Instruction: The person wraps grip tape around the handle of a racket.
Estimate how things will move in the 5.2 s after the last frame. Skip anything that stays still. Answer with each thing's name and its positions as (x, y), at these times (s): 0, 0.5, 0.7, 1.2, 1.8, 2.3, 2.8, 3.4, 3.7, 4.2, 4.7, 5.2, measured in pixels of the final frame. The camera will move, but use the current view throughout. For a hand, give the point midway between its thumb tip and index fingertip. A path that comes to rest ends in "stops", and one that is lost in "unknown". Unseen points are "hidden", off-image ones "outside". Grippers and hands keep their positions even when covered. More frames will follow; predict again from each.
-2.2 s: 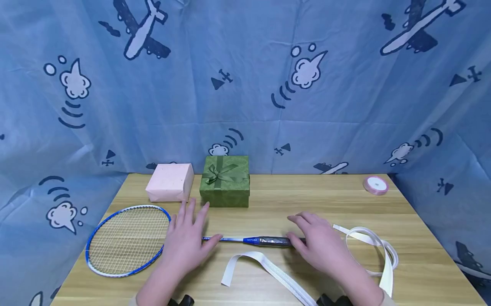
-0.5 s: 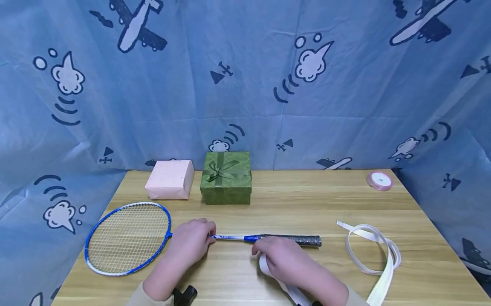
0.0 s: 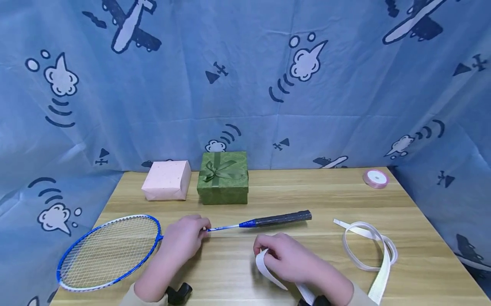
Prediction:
blue and white badminton racket: (203, 230) (202, 217) (202, 213) (200, 207) (202, 205) (202, 204) (202, 205) (199, 217) (200, 213) (193, 213) (195, 216) (190, 217)
white grip tape strip: (276, 267) (287, 252) (284, 252) (274, 243) (275, 239) (274, 239) (273, 236) (275, 238) (275, 237) (269, 232) (269, 236) (267, 238)
left hand: (216, 233) (218, 218) (219, 215) (217, 208) (219, 206) (219, 205) (219, 206) (262, 211) (267, 211) (257, 207) (259, 213) (256, 213)
right hand: (271, 255) (272, 230) (276, 222) (279, 217) (282, 204) (283, 205) (281, 206) (281, 210) (282, 209) (280, 208) (274, 208) (271, 214)

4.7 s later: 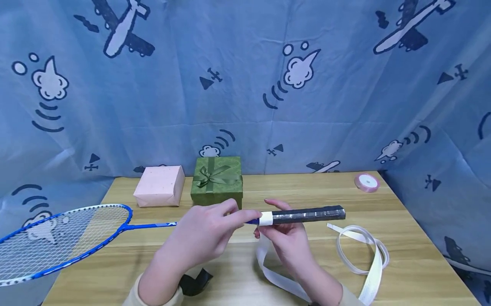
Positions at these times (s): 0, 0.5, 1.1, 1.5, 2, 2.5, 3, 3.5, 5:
blue and white badminton racket: (189, 224) (184, 224) (187, 228) (188, 220) (188, 224) (182, 228) (181, 234) (186, 235) (196, 223)
white grip tape strip: (264, 242) (262, 244) (264, 242) (265, 241) (266, 240) (259, 236) (260, 235) (264, 233) (274, 229)
left hand: (254, 219) (251, 219) (255, 218) (261, 219) (261, 221) (254, 218) (255, 224) (261, 217) (243, 217)
right hand: (269, 213) (267, 220) (267, 222) (269, 220) (268, 220) (261, 232) (261, 228) (265, 227) (276, 215)

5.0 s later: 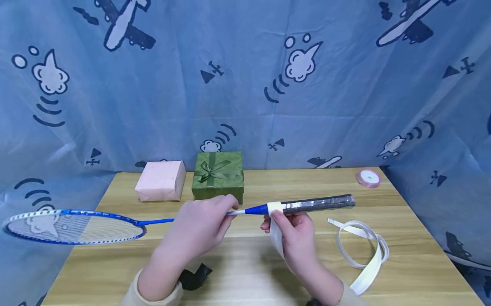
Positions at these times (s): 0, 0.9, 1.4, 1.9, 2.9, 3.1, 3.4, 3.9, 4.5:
blue and white badminton racket: (198, 218) (196, 202) (198, 203) (196, 201) (193, 198) (195, 198) (194, 199) (193, 204) (188, 201)
white grip tape strip: (275, 224) (280, 203) (286, 202) (287, 197) (285, 198) (285, 198) (283, 197) (284, 199) (281, 192)
left hand: (244, 212) (202, 200) (196, 197) (192, 198) (191, 193) (193, 194) (193, 195) (197, 201) (196, 201)
right hand: (278, 211) (280, 194) (287, 201) (288, 198) (289, 202) (289, 202) (286, 196) (286, 205) (285, 204)

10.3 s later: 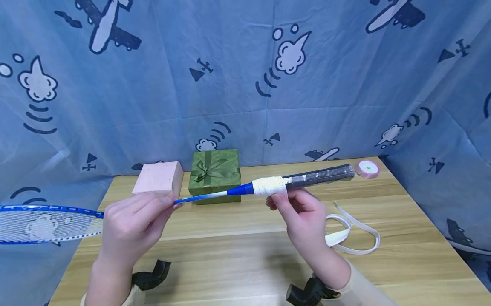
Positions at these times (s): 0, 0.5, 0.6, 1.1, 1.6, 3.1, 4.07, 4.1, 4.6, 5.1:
left hand: (185, 204) (188, 204) (187, 199) (181, 194) (181, 198) (182, 202) (187, 204) (186, 204) (187, 201) (186, 205)

